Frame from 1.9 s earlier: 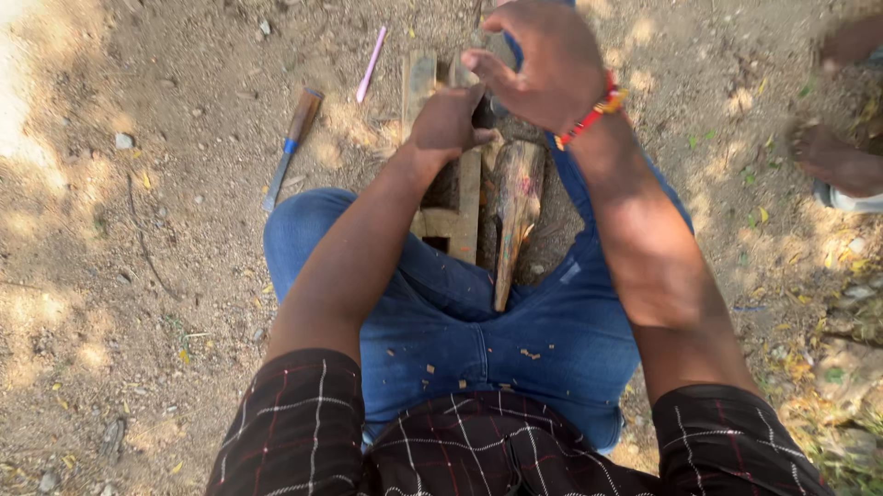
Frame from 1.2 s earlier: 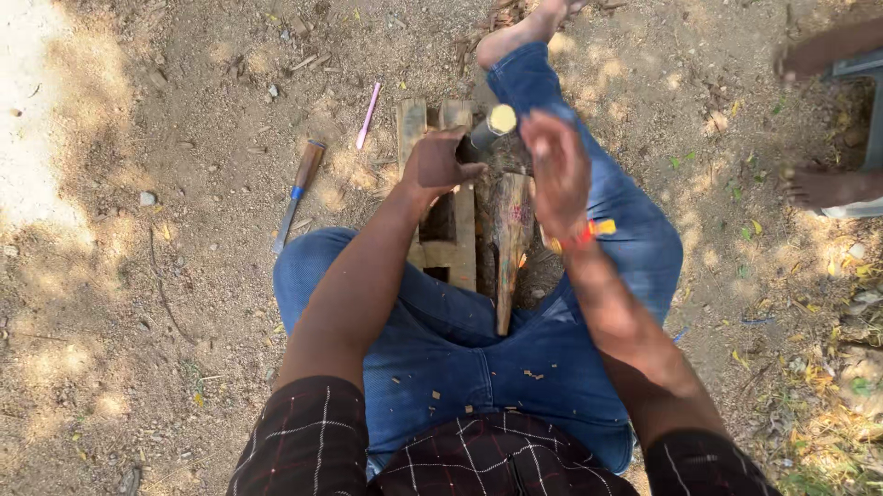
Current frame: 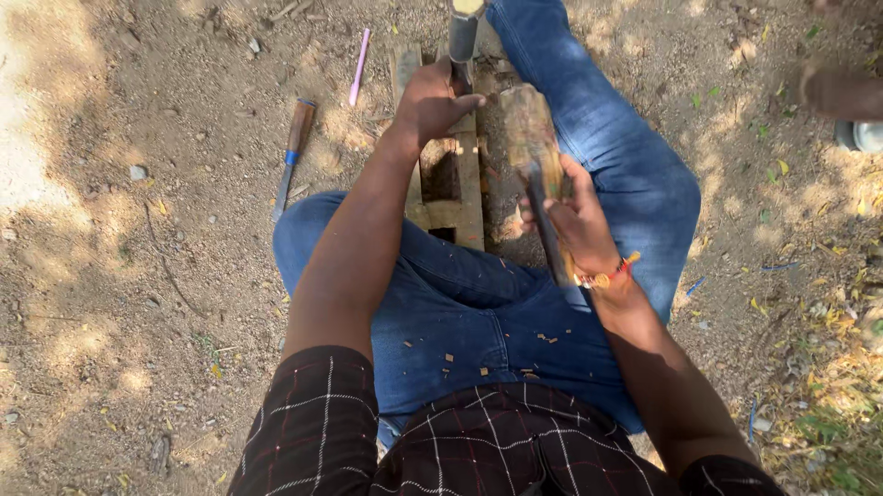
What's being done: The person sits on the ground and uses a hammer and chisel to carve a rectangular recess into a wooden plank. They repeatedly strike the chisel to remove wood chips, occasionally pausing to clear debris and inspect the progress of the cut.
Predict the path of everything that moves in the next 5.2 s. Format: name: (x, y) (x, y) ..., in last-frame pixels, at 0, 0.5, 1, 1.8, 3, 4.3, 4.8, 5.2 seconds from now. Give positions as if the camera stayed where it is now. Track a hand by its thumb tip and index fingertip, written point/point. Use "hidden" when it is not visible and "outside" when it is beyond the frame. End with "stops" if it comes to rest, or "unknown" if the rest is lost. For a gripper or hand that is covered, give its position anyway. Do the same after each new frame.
wooden mallet: (538, 165) (775, 109) (769, 108) (748, 74) (514, 182) (504, 204) stops
wide chisel with grey handle: (461, 48) (485, 57) (465, 49) (472, 65) (452, 43) (462, 42) (514, 53) (576, 68)
left hand: (484, 102)/(460, 83) (485, 110)/(467, 86) (486, 96)/(464, 75) (482, 104)/(465, 81) (448, 88)/(427, 69) (457, 80)/(440, 63) (497, 110)/(478, 92) (476, 106)/(467, 105)
right hand: (546, 209)/(557, 161) (766, 194)/(759, 72) (651, 176)/(680, 109) (618, 95)/(692, 57) (502, 233)/(522, 177) (475, 132)/(478, 123) (494, 104)/(498, 78) (547, 75)/(545, 82)

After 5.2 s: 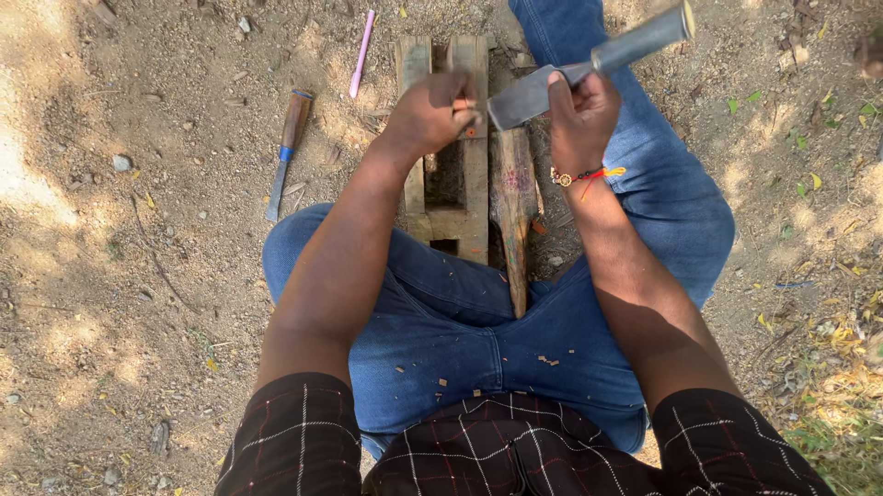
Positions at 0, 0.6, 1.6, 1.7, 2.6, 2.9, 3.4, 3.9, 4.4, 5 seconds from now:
wooden mallet: (513, 204) (513, 204) (513, 204) (513, 204) (515, 197) (597, 165) (532, 148) (608, 197) (527, 244) (523, 252)
wide chisel with grey handle: (586, 68) (522, 105) (512, 107) (514, 107) (517, 98) (518, 105) (542, 119) (565, 132) (491, 69) (486, 89)
left hand: (479, 108)/(470, 107) (457, 119)/(465, 104) (460, 108)/(466, 105) (461, 116)/(463, 111) (548, 114)/(537, 77) (545, 117)/(541, 67) (529, 133)/(538, 102) (575, 149)/(593, 104) (523, 81)/(519, 61) (532, 91)/(506, 101)
right hand: (555, 76)/(553, 83) (495, 108)/(503, 110) (489, 110)/(498, 121) (489, 110)/(498, 119) (494, 226)/(538, 171) (586, 190)/(631, 129) (551, 232)/(576, 140) (594, 255)/(649, 195) (520, 264)/(542, 218) (511, 265)/(529, 220)

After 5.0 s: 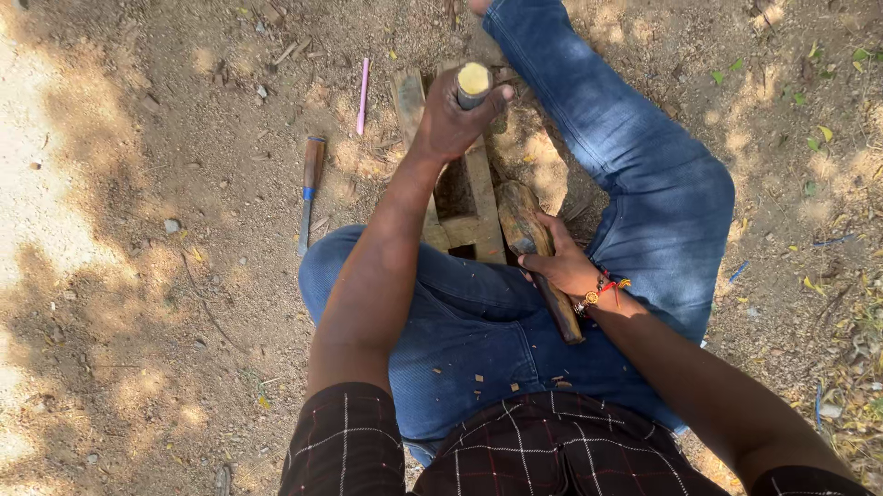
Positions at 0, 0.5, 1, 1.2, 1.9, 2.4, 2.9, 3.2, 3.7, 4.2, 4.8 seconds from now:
wooden mallet: (531, 245) (531, 243) (531, 241) (534, 236) (631, 68) (559, 172) (534, 136) stops
wide chisel with grey handle: (469, 94) (455, 94) (452, 96) (457, 95) (476, 104) (461, 90) (466, 86) (460, 94) (456, 92) (456, 95) (450, 74)
left hand: (511, 89)/(489, 103) (497, 84)/(484, 97) (494, 85)/(479, 99) (495, 86)/(482, 88) (508, 103)/(498, 113) (498, 84)/(490, 91) (488, 91)/(477, 54) (479, 99)/(471, 78) (476, 98)/(460, 64) (481, 95)/(468, 72) (487, 60)/(464, 68)
right hand: (521, 258)/(534, 214) (520, 261)/(536, 215) (520, 260)/(536, 214) (524, 251)/(540, 208) (581, 106)/(634, 28) (535, 208)/(546, 184) (541, 198)/(532, 169) (512, 226)/(511, 197) (512, 209)/(510, 204) (505, 154)/(499, 151) (480, 125)/(481, 124)

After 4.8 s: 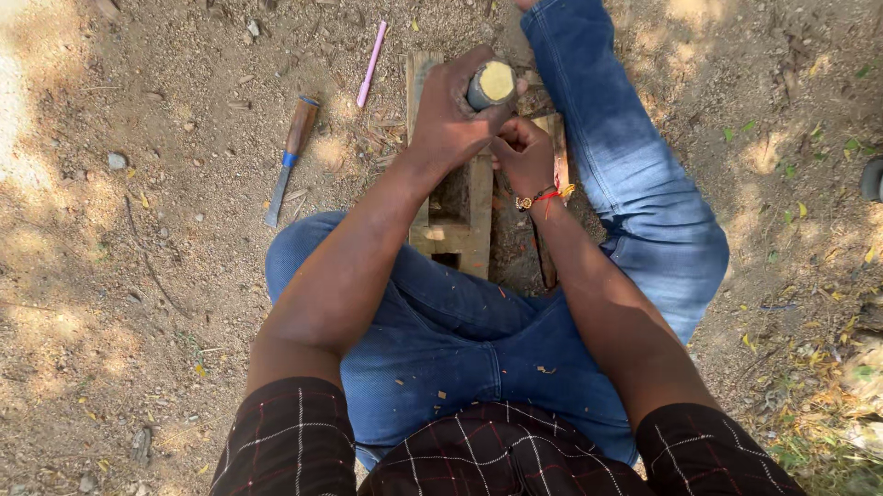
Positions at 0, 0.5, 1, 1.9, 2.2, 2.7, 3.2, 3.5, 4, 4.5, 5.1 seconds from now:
wooden mallet: (555, 158) (555, 158) (555, 158) (555, 158) (536, 158) (538, 156) (645, 129) (585, 154) (578, 188) (533, 209) (521, 214)
wide chisel with grey handle: (481, 94) (483, 97) (494, 110) (498, 119) (491, 120) (496, 124) (498, 130) (497, 124) (495, 113) (455, 91) (468, 97)
left hand: (524, 89)/(497, 91) (537, 98)/(511, 97) (543, 113)/(522, 109) (547, 120)/(527, 119) (539, 119)/(517, 130) (540, 122)/(520, 125) (536, 124)/(524, 125) (516, 118)/(517, 101) (539, 112)/(520, 116) (494, 78)/(469, 96) (506, 88)/(482, 108)
right hand: (493, 139)/(494, 138) (497, 141)/(502, 135) (496, 133)/(502, 124) (504, 141)/(509, 128) (514, 198)/(559, 156) (510, 185)/(549, 143) (579, 192)/(741, 65) (548, 225)/(645, 96) (543, 209)/(588, 150) (508, 237)/(549, 186) (502, 251)/(537, 195)

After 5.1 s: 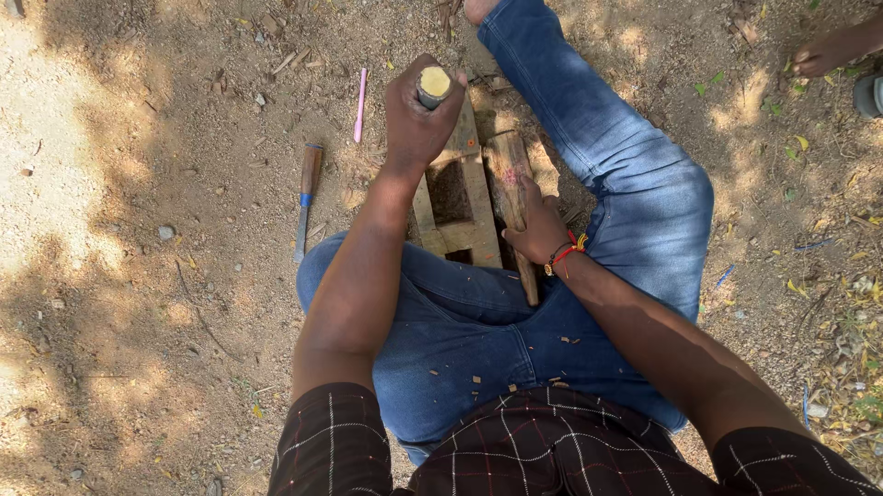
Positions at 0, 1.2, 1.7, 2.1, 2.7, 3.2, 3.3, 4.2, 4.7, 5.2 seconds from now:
wooden mallet: (513, 197) (487, 120) stops
wide chisel with grey handle: (430, 95) (531, 183) (499, 191) (504, 182) (527, 159) (510, 204) (508, 208) (522, 202) (504, 215) (503, 185)
left hand: (462, 79)/(446, 102) (458, 145)/(469, 133) (461, 141)/(461, 126) (485, 130)/(480, 123) (480, 136)/(482, 127) (484, 139)/(489, 127) (485, 137)/(488, 130) (458, 147)/(461, 142) (453, 167)/(455, 166) (459, 163)/(452, 163)
right hand: (505, 238)/(528, 178) (514, 191)/(511, 190) (501, 219)/(498, 180) (529, 189)/(493, 173) (520, 164)/(512, 146) (495, 165)/(497, 168) (492, 171)/(491, 172) (518, 151)/(516, 155) (495, 189)/(496, 177) (494, 185)/(497, 173)

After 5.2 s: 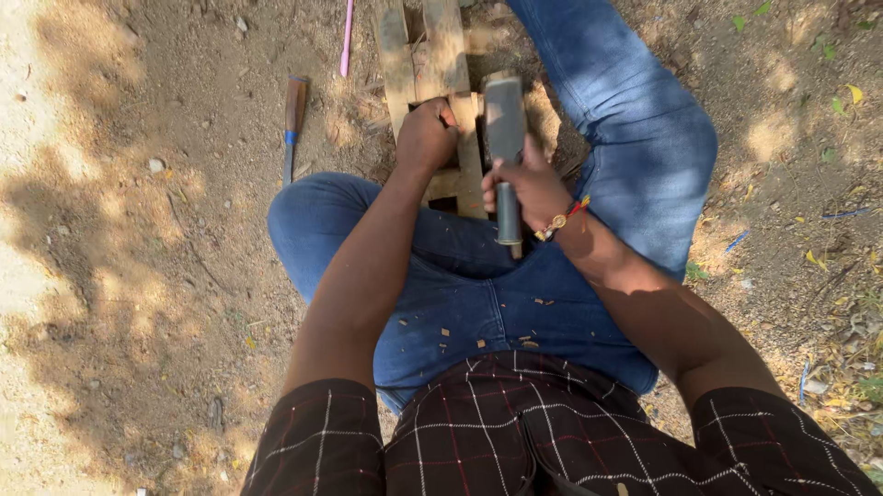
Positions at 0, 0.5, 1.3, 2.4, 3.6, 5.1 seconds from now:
wide chisel with grey handle: (506, 165) (499, 152) (497, 139) (492, 138) (476, 144) hidden
left hand: (457, 131)/(449, 132) (449, 130)/(447, 125) (448, 126)/(449, 113) (456, 120)/(453, 113) (455, 136)/(454, 130) (497, 151)/(507, 119)
right hand: (497, 165)/(501, 149) (519, 155)/(485, 135) (483, 151)/(485, 141) (479, 153)/(477, 143) (456, 156)/(468, 149) (410, 131)/(423, 91)

